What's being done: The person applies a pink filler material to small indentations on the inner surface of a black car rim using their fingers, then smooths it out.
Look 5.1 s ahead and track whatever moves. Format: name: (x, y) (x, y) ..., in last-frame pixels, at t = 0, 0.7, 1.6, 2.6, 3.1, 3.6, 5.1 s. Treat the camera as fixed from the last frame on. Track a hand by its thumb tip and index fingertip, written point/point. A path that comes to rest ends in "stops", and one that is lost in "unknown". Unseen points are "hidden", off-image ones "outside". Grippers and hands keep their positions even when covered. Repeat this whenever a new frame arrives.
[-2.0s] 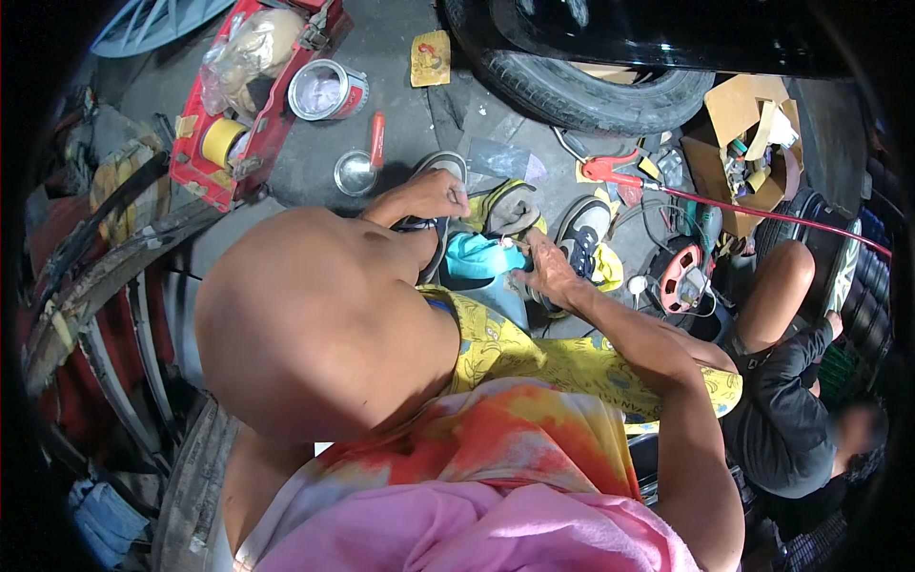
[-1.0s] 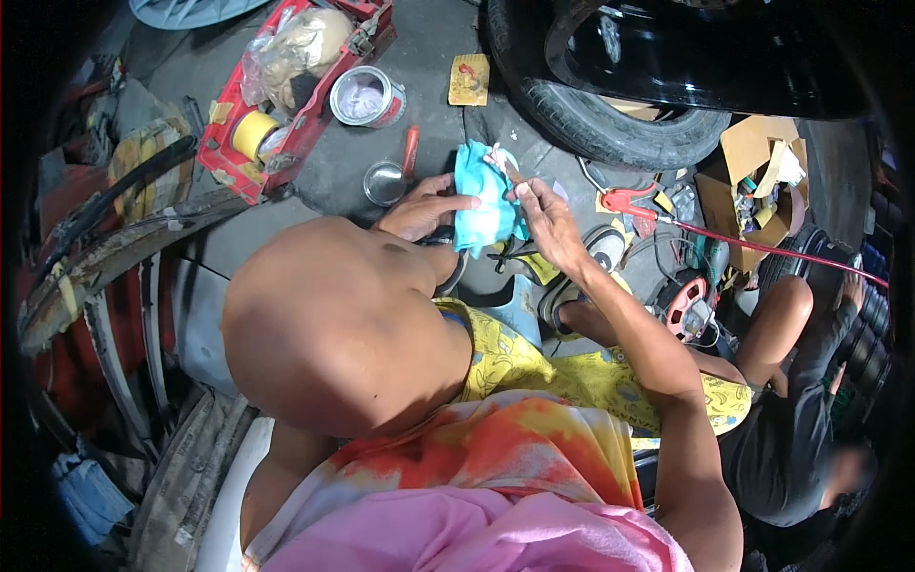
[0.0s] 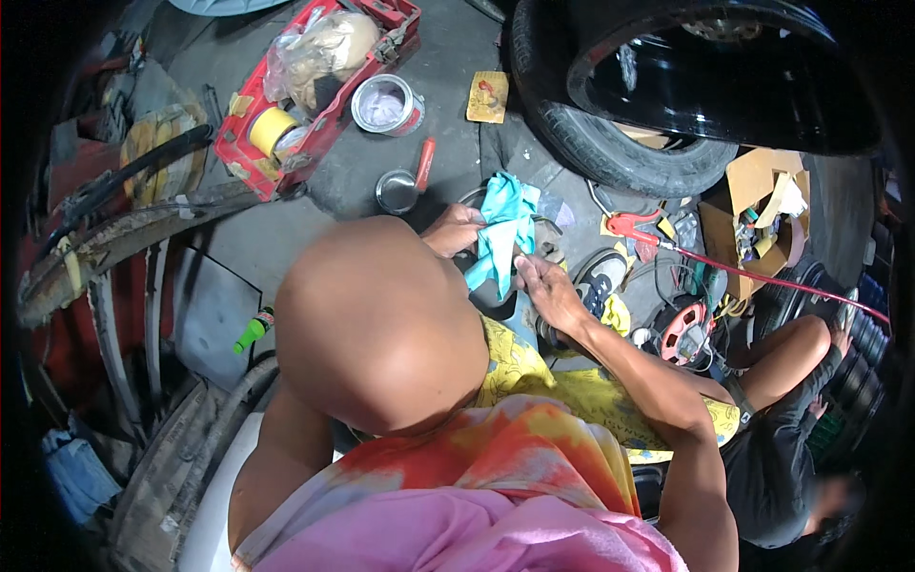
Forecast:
narrow metal putty knife: (519, 256) (406, 95) (663, 107) (401, 96) (408, 102) (415, 107) (416, 146)
yellow mixing card: (488, 97) (488, 97) (455, 177) (377, 179) (375, 190) (342, 174) (333, 137)
left hand: (492, 226)/(497, 229) (461, 123)/(452, 114) (423, 169)/(422, 168) (366, 186)/(364, 183) (365, 201)/(363, 203) (335, 189)/(335, 191) (328, 158)/(329, 151)
right hand: (520, 259)/(521, 277) (439, 100)/(441, 88) (684, 111)/(660, 100) (415, 86)/(417, 86) (409, 88)/(424, 86) (427, 92)/(429, 87) (446, 148)/(445, 140)

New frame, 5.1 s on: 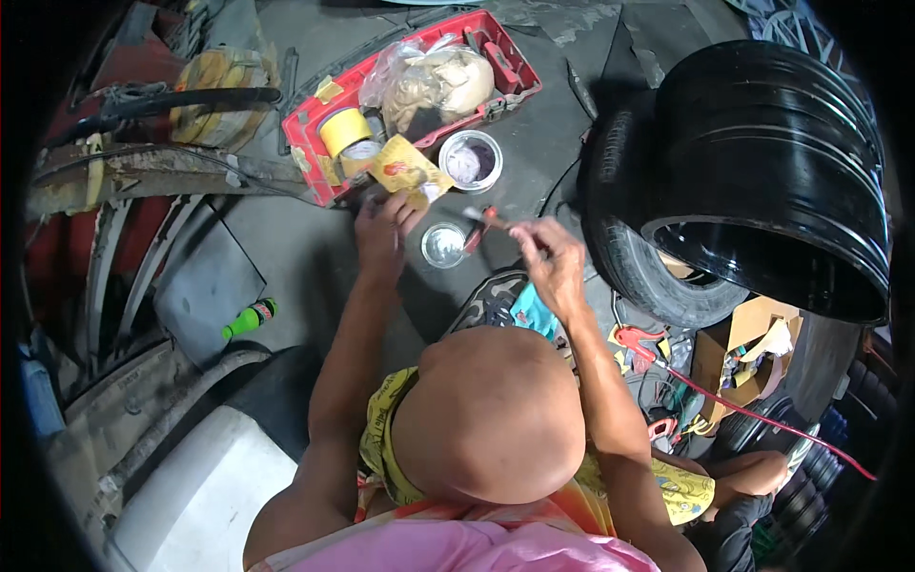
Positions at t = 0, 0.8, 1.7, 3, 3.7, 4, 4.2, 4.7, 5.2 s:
narrow metal putty knife: (490, 219) hidden (532, 202) (572, 235) (509, 179) (487, 162) (489, 161) (495, 158) (501, 156)
yellow mixing card: (409, 172) (489, 244) (505, 152) (555, 194) (410, 182) (435, 213) (484, 239) (485, 250) (455, 206)
left hand: (396, 191)/(398, 183) (457, 243)/(454, 242) (484, 163)/(482, 158) (534, 181)/(535, 182) (388, 190)/(398, 182) (408, 228)/(412, 222) (449, 234)/(455, 229) (456, 242)/(458, 239) (430, 220)/(432, 215)
right hand: (518, 232)/(518, 223) (479, 158)/(481, 159) (559, 228)/(559, 215) (583, 268)/(590, 248) (560, 231)/(562, 233) (510, 159)/(509, 153) (483, 155)/(483, 155) (482, 162)/(482, 158) (526, 150)/(520, 152)

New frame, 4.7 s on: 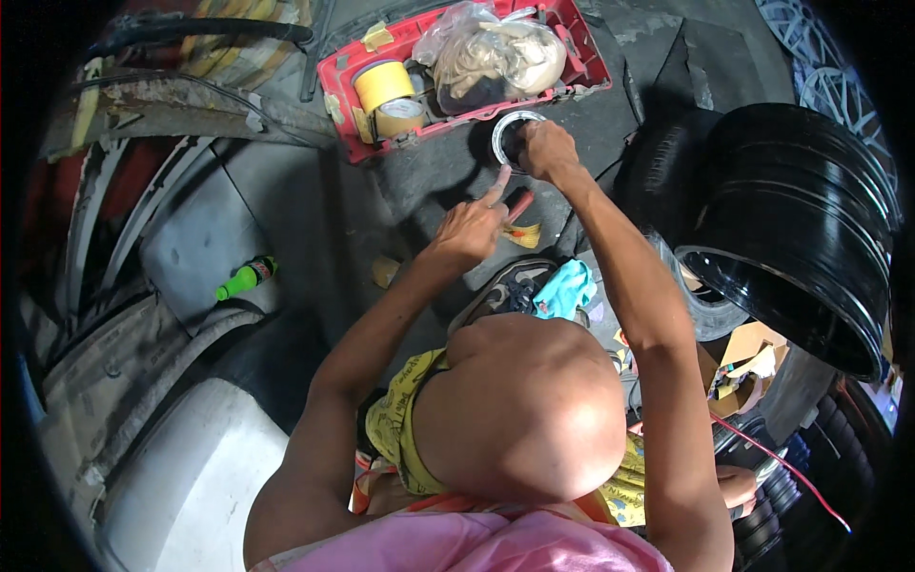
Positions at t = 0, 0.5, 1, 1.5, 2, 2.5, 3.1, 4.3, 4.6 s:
narrow metal putty knife: (551, 145) (555, 143) (574, 181) (595, 227) (639, 227) (635, 227) (626, 245) (615, 239) (622, 254)
yellow mixing card: (522, 236) (498, 185) (543, 141) (586, 166) (602, 205) (604, 203) (613, 204) (605, 195) (592, 191)
left hand: (493, 222)/(495, 219) (469, 195)/(471, 190) (517, 134)/(522, 135) (566, 157)/(569, 159) (587, 183)/(585, 187) (593, 183)/(590, 178) (595, 184)/(595, 178) (588, 184)/(592, 188) (577, 174)/(577, 170)
right hand: (527, 143)/(526, 138) (583, 144)/(574, 144) (600, 205)/(603, 195) (600, 258)/(612, 236) (651, 262)/(658, 243) (642, 262)/(647, 243) (642, 270)/(642, 256) (615, 266)/(629, 251) (630, 284)/(637, 268)

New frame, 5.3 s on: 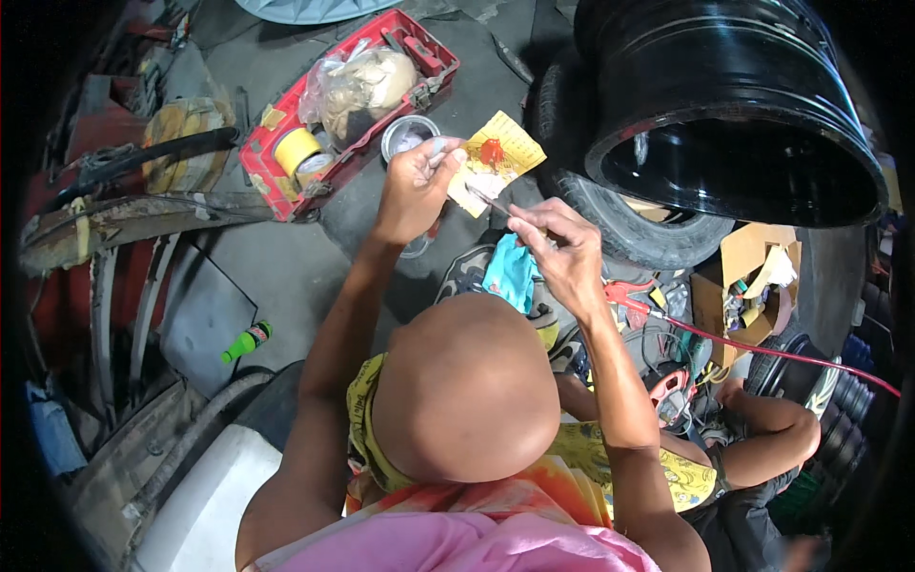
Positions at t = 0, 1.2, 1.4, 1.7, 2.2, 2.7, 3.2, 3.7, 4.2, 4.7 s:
narrow metal putty knife: (490, 202) (506, 181) (501, 197) (519, 195) (516, 200) (534, 192) (514, 206) (516, 198) (495, 212) (506, 202)
left hand: (458, 151)/(464, 146) (455, 154)/(464, 156) (465, 160)/(475, 161) (449, 147)/(456, 142) (455, 143)/(462, 136) (463, 144)/(472, 141) (465, 143)/(466, 136) (467, 141)/(473, 135) (474, 147)/(480, 141) (469, 159)/(478, 161)
right hand: (517, 224)/(515, 211) (525, 206)/(526, 192) (517, 221)/(521, 204) (546, 222)/(546, 208) (543, 219)/(542, 210) (553, 208)/(547, 200) (536, 224)/(532, 217) (538, 214)/(533, 206) (520, 217)/(513, 213) (523, 230)/(526, 213)

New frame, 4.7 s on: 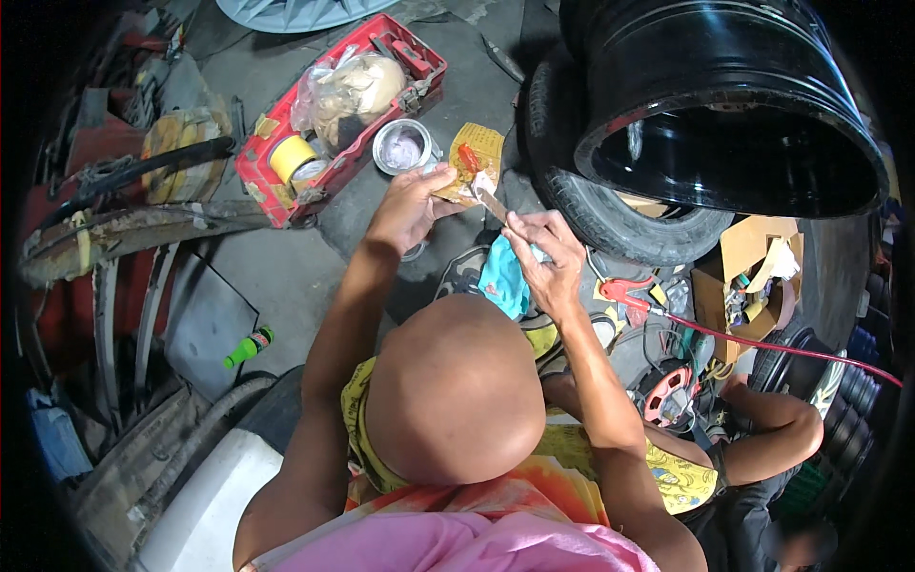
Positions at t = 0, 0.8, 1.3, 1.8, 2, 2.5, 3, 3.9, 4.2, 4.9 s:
narrow metal putty knife: (492, 204) (520, 193) (500, 210) (512, 204) (497, 209) (524, 193) (505, 188) (516, 218) (522, 197) (499, 194)
yellow mixing card: (472, 163) (489, 167) (480, 157) (475, 160) (488, 158) (503, 162) (488, 161) (496, 160) (503, 165) (488, 162)
left hand: (453, 163)/(464, 164) (457, 151)/(466, 146) (455, 151)/(460, 147) (449, 155)/(457, 153) (458, 148)/(463, 139) (475, 147)/(482, 146) (461, 157)/(466, 151) (468, 145)/(475, 144) (479, 148)/(484, 144) (466, 162)/(475, 163)
right hand: (510, 231)/(512, 214) (541, 211)/(535, 202) (526, 225)/(519, 215) (533, 231)/(533, 215) (522, 230)/(520, 216) (537, 210)/(533, 202) (522, 212)/(523, 199) (533, 225)/(529, 218) (534, 215)/(529, 206) (518, 220)/(520, 204)

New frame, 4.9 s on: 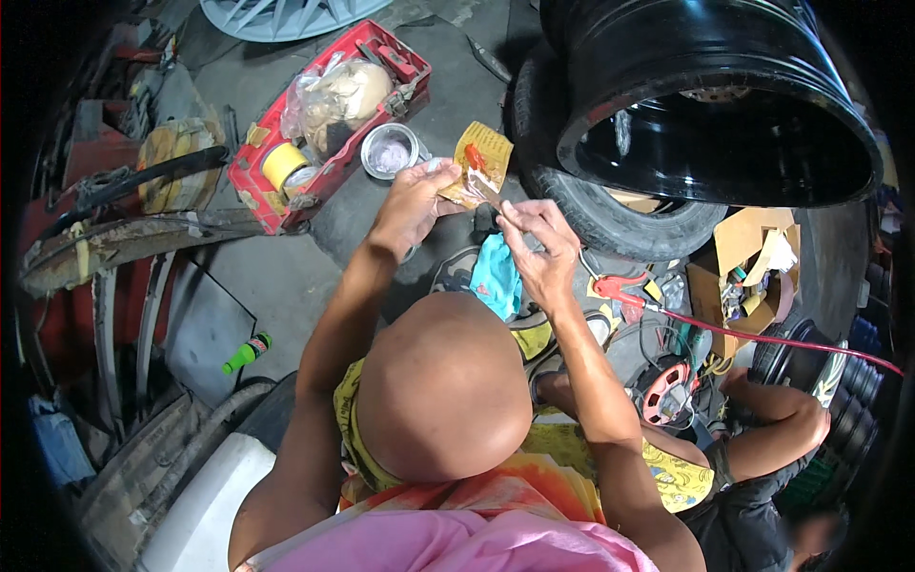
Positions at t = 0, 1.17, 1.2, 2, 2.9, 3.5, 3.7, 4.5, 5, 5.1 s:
narrow metal putty knife: (488, 193) (497, 221) (496, 222) (494, 226) (510, 283) (501, 292) (498, 294) (544, 296) (589, 256) (600, 269)
yellow mixing card: (478, 162) (500, 185) (496, 183) (474, 176) (481, 173) (481, 173) (481, 173) (485, 168) (456, 194) (506, 210)
left hand: (454, 162)/(465, 163) (470, 167)/(477, 163) (469, 167)/(476, 163) (453, 174)/(459, 173) (489, 259)/(492, 258) (491, 280)/(499, 278) (494, 292)/(502, 292) (464, 177)/(467, 183) (424, 187)/(422, 182) (468, 190)/(467, 182)
right hand: (507, 218)/(509, 203) (512, 227)/(506, 220) (511, 230)/(505, 224) (517, 253)/(514, 238) (509, 280)/(507, 289) (502, 286)/(498, 294) (504, 292)/(500, 301) (558, 307)/(561, 301) (595, 257)/(597, 257) (613, 256)/(613, 253)

